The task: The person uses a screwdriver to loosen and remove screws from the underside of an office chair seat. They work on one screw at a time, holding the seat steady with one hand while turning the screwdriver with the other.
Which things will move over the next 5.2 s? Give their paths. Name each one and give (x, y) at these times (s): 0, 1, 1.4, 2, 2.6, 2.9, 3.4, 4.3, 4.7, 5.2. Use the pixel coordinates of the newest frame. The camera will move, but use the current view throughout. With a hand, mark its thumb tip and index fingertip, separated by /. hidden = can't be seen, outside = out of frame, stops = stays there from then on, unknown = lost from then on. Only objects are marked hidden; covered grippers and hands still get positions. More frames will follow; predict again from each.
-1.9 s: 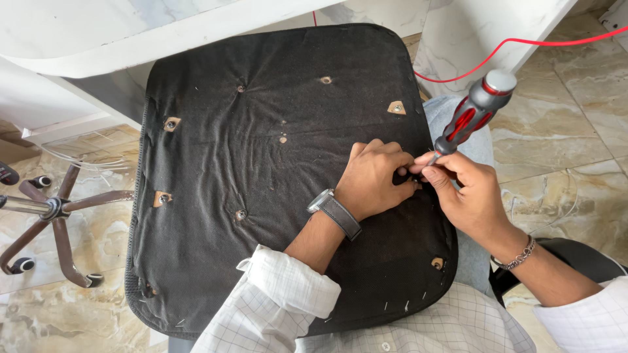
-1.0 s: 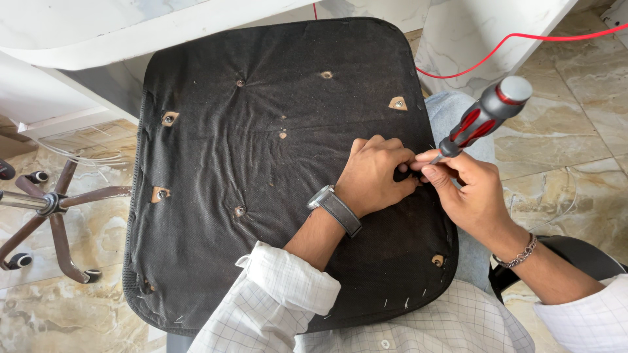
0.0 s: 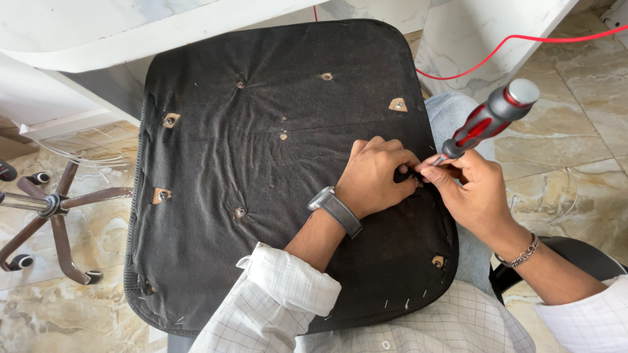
red and gray screwdriver: (486, 122) (485, 134) (488, 120) (474, 114) (465, 116) (472, 127) (473, 119) (465, 135) (471, 114) (469, 112)

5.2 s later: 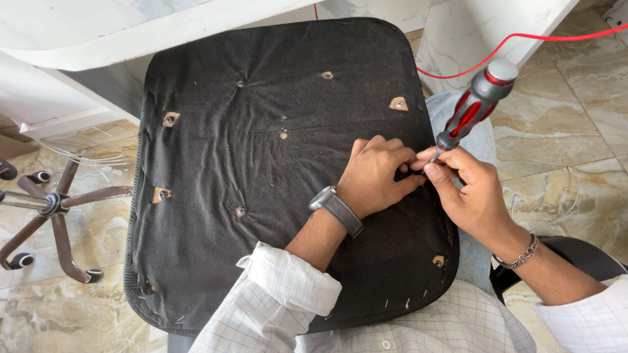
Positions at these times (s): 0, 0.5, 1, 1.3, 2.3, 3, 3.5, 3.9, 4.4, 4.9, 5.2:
red and gray screwdriver: (471, 109) (469, 107) (469, 104) (475, 114) (484, 122) (474, 120) (484, 137) (488, 130) (473, 113) (488, 116) (486, 117)

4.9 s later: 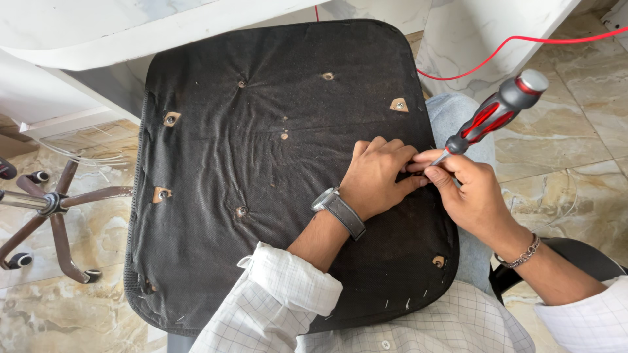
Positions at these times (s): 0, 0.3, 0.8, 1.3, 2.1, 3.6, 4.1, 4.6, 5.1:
red and gray screwdriver: (488, 118) (486, 119) (474, 120) (492, 134) (502, 135) (488, 131) (492, 127) (495, 130) (491, 134)
right hand: (426, 167)/(420, 165) (425, 168)/(423, 167) (432, 167)/(428, 160) (459, 163)/(456, 132) (457, 161)/(458, 138) (465, 162)/(448, 137) (464, 158)/(448, 137) (471, 162)/(462, 137) (458, 160)/(456, 143)

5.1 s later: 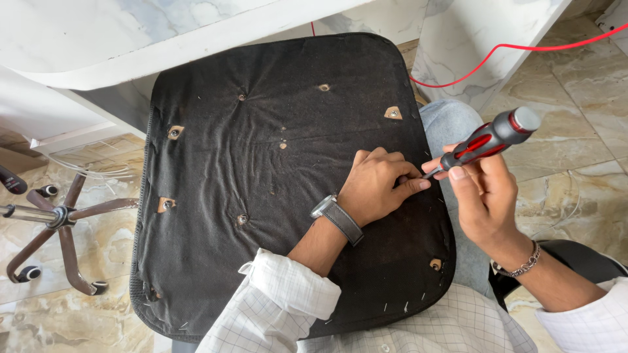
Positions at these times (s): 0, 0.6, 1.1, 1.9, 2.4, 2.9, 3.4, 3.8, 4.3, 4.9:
red and gray screwdriver: (484, 141) (486, 145) (483, 141) (477, 136) (466, 143) (474, 142) (484, 138) (480, 134) (477, 142) (488, 148)
right hand: (452, 166)/(451, 150) (444, 169)/(454, 158) (452, 165)/(462, 139) (455, 166)/(443, 144) (449, 170)/(439, 142) (444, 167)/(440, 148) (444, 169)/(449, 148) (453, 165)/(451, 137) (433, 174)/(434, 149) (422, 177)/(417, 168)

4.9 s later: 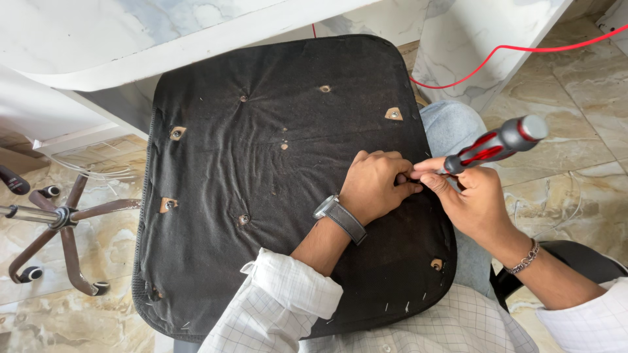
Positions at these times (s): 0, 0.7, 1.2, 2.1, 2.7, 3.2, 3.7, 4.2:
red and gray screwdriver: (489, 147) (487, 121) (480, 134) (472, 140) (482, 152) (482, 137) (499, 132) (483, 124)
right hand: (423, 176)/(418, 167) (428, 169)/(425, 166) (428, 172)/(423, 172) (420, 177)/(421, 168) (444, 176)/(449, 151) (441, 168)/(450, 147) (435, 162)/(450, 153) (428, 171)/(428, 165)

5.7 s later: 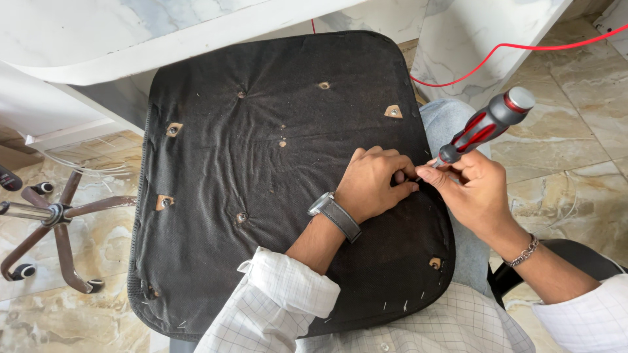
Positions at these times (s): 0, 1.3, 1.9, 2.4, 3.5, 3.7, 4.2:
red and gray screwdriver: (481, 127) (459, 129) (473, 128) (469, 130) (486, 128) (487, 122) (490, 127)

